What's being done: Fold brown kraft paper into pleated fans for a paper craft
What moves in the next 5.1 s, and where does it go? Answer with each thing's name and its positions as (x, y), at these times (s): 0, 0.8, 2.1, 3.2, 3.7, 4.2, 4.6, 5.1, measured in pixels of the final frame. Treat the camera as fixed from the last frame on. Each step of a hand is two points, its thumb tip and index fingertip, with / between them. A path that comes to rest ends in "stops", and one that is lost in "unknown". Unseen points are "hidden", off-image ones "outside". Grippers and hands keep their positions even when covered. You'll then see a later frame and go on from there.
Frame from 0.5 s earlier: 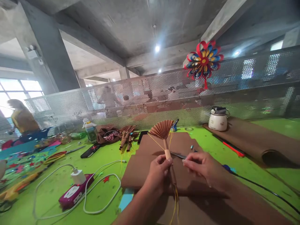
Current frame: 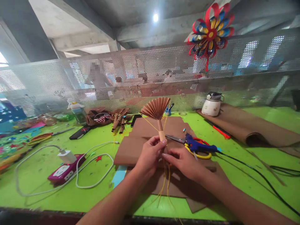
pleated brown paper fan with handle and yellow strings: (160, 125) (162, 123) (156, 124) (152, 121) (147, 111) (146, 113) (143, 123) (154, 136)
left hand: (167, 140)/(164, 139) (167, 139)/(167, 141) (163, 138)/(162, 137) (156, 133)/(158, 131) (153, 127)/(152, 123) (154, 126)/(151, 125) (153, 132)/(150, 132) (176, 150)/(170, 148)
right hand: (163, 155)/(165, 163) (164, 155)/(168, 164) (162, 154)/(165, 162) (168, 151)/(159, 141) (161, 169)/(158, 179) (160, 168)/(155, 179) (169, 170)/(167, 181) (178, 162)/(173, 145)

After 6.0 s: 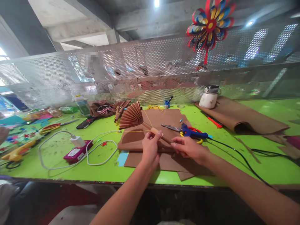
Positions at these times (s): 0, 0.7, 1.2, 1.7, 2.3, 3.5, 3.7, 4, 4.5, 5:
pleated brown paper fan with handle and yellow strings: (146, 126) (144, 127) (144, 126) (140, 119) (138, 125) stops
small square of brown kraft paper: (186, 175) (186, 175) (186, 175) hidden hidden (183, 176) (185, 182) (190, 187) (191, 156) (177, 142)
left hand: (163, 132)/(158, 134) (161, 132)/(157, 134) (160, 132)/(157, 134) (147, 126)/(144, 126) (137, 131)/(135, 129) (160, 140)/(161, 136) (167, 149)/(167, 148) (171, 165)/(177, 163) (180, 161)/(181, 143) (173, 133)/(172, 137)
right hand: (169, 144)/(171, 147) (169, 142)/(168, 141) (170, 145)/(166, 142) (151, 150)/(146, 152) (161, 168)/(156, 166) (196, 189)/(187, 186) (207, 210)/(194, 200) (213, 219)/(201, 209) (207, 156)/(207, 149) (182, 139)/(182, 133)

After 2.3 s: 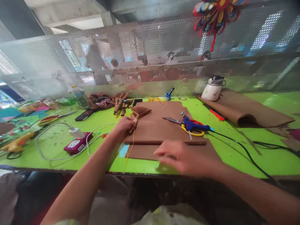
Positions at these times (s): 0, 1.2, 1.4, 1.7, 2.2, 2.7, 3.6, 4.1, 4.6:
small square of brown kraft paper: hidden (183, 166) (185, 172) (189, 177) (192, 147) (177, 133) (156, 115) (152, 115) (149, 112)
left hand: (136, 123)/(134, 121) (160, 132)/(161, 127) (167, 140)/(167, 139) (171, 156)/(177, 154) (182, 152)/(182, 135) (174, 125)/(172, 129) (157, 115)/(156, 111) (154, 113)/(153, 110) (149, 111)/(144, 113)
right hand: (162, 159)/(156, 157) (195, 178)/(186, 175) (205, 197)/(193, 189) (211, 204)/(200, 196) (209, 147)/(209, 140) (183, 131)/(183, 125) (217, 108)/(218, 112) (199, 112)/(202, 114) unknown

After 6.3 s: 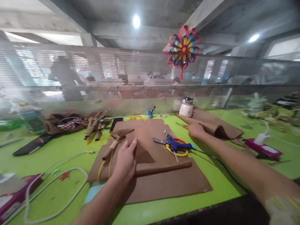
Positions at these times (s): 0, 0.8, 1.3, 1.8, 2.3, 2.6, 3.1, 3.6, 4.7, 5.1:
small square of brown kraft paper: (138, 137) (134, 138) (134, 138) (138, 138) (141, 141) (141, 141) (143, 141) stops
orange utility knife: (187, 128) (182, 182) (183, 182) (183, 179) (173, 176) (176, 175) (179, 175) (178, 175) (181, 178) (178, 176)
left hand: (139, 140)/(139, 136) (132, 138)/(132, 133) (132, 138)/(133, 134) (135, 139)/(136, 134) (139, 140)/(139, 134) (141, 140)/(140, 137) (142, 141)/(140, 140) (143, 141)/(140, 140) (143, 140)/(141, 136) (144, 141)/(141, 137)
right hand: (187, 131)/(188, 127) (180, 180)/(181, 188) (180, 179)/(184, 187) (180, 178)/(181, 183) (169, 174)/(168, 177) (173, 174)/(175, 180) (175, 174)/(176, 181) (176, 176)/(175, 180) (179, 178)/(174, 180) (176, 176)/(172, 177)

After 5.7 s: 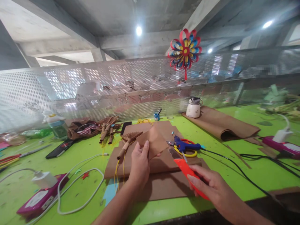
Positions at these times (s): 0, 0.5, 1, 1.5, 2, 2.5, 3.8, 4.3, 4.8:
small square of brown kraft paper: (153, 142) (154, 142) (155, 144) (157, 145) (158, 146) (158, 147) (160, 148) (158, 149) (160, 152)
orange utility knife: (189, 175) (188, 174) (188, 177) (188, 176) (190, 173) (188, 169) (205, 143) (199, 130) (206, 135)
left hand: (152, 141)/(150, 138) (153, 142)/(151, 138) (154, 143)/(152, 139) (154, 144)/(153, 139) (154, 144)/(153, 139) (156, 145)/(154, 140) (157, 146)/(156, 142) (154, 145)/(156, 140) (157, 147)/(158, 142)
right hand: (188, 177)/(183, 179) (186, 175)/(180, 176) (187, 177)/(181, 179) (187, 175)/(181, 176) (187, 173)/(182, 173) (187, 169)/(187, 178) (202, 143)/(200, 145) (196, 130)/(195, 130) (163, 140)/(164, 146)

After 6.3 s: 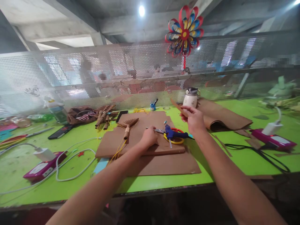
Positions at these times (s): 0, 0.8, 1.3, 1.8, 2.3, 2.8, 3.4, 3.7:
small square of brown kraft paper: (178, 108) (156, 135) (154, 144) (149, 144) (149, 146) stops
left hand: (155, 135)/(156, 130) (143, 140)/(145, 142) (141, 139)/(141, 144) (147, 135)/(147, 134) (145, 135)/(145, 135) (141, 129)/(146, 138) (147, 139)/(146, 145) (147, 139)/(149, 145)
right hand: (182, 109)/(182, 108) (161, 128)/(157, 127) (156, 135)/(152, 133) (153, 134)/(152, 130) (153, 135)/(153, 133) (152, 138)/(152, 137) (153, 139)/(151, 137) (151, 140)/(149, 135)

